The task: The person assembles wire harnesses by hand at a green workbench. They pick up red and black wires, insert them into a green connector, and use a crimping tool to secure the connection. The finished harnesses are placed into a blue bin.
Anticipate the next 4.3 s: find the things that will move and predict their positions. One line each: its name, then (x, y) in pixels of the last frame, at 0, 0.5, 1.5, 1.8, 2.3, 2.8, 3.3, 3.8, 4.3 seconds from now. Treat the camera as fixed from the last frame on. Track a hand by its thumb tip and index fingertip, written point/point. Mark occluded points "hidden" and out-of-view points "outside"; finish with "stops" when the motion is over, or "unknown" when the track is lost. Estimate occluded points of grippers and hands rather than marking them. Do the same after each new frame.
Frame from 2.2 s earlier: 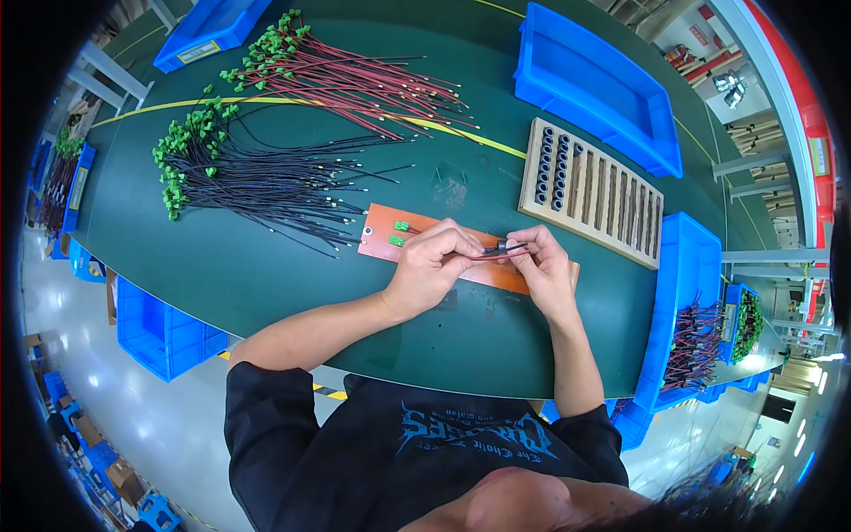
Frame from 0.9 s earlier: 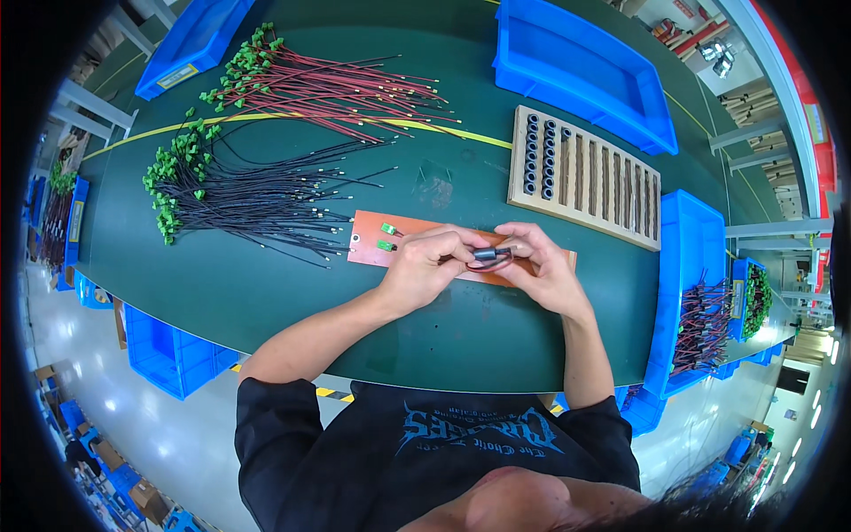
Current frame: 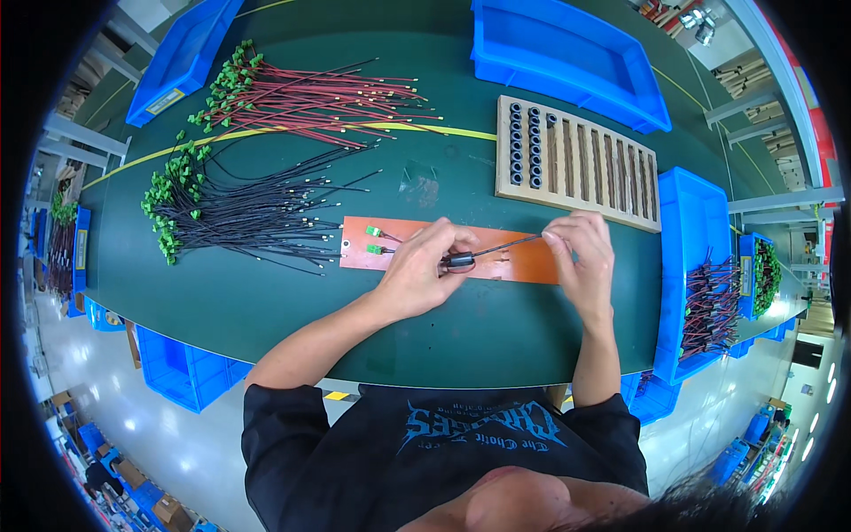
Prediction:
left hand: (469, 269)/(469, 242) (490, 247)/(492, 244) (486, 252)/(484, 257) (487, 249)/(485, 256) (489, 254)/(484, 260) (480, 239)/(483, 232) (451, 277)/(459, 261) (457, 264)/(453, 252) (468, 264)/(464, 251)
right hand: (546, 235)/(552, 235) (524, 242)/(523, 236) (513, 241)/(496, 242) (513, 240)/(497, 241) (503, 250)/(500, 248) (506, 253)/(516, 259) stops

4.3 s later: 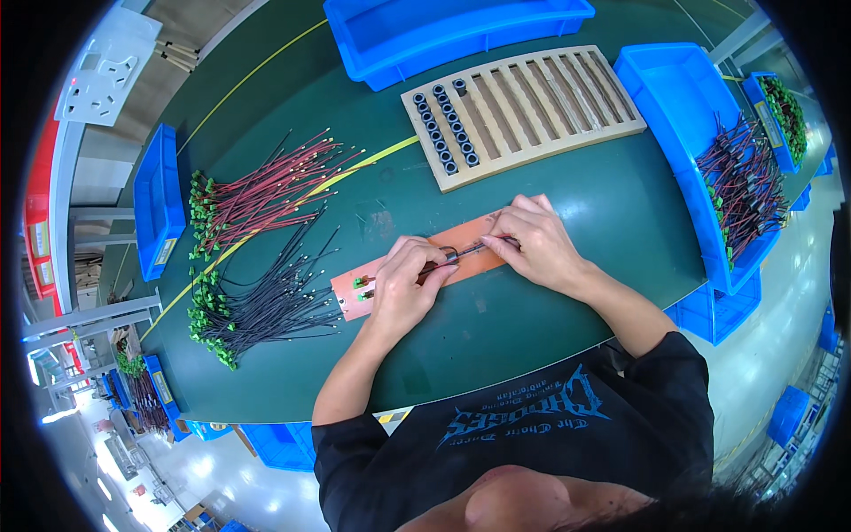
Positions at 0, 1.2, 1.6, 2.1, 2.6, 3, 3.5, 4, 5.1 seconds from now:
red and black wire pair with green connectors and ferrite core: (448, 258) (459, 252) (464, 250) (460, 253) (461, 251) (473, 249) (463, 249) (465, 252) (424, 236)
left hand: (453, 268)/(440, 260) (460, 263)/(455, 257) (464, 262)/(458, 255) (468, 258)/(455, 240) (499, 243)/(491, 248) (499, 241)/(491, 246) (465, 238)/(467, 238) (463, 260)/(468, 244) (435, 242)/(443, 226)
right hand: (490, 243)/(501, 241) (501, 236)/(513, 235) (501, 236)/(513, 235) (506, 230)/(520, 231) (509, 231)/(520, 232) (507, 231)/(521, 232) (511, 222)/(527, 224) (506, 225)/(524, 228) (455, 154)/(439, 163)

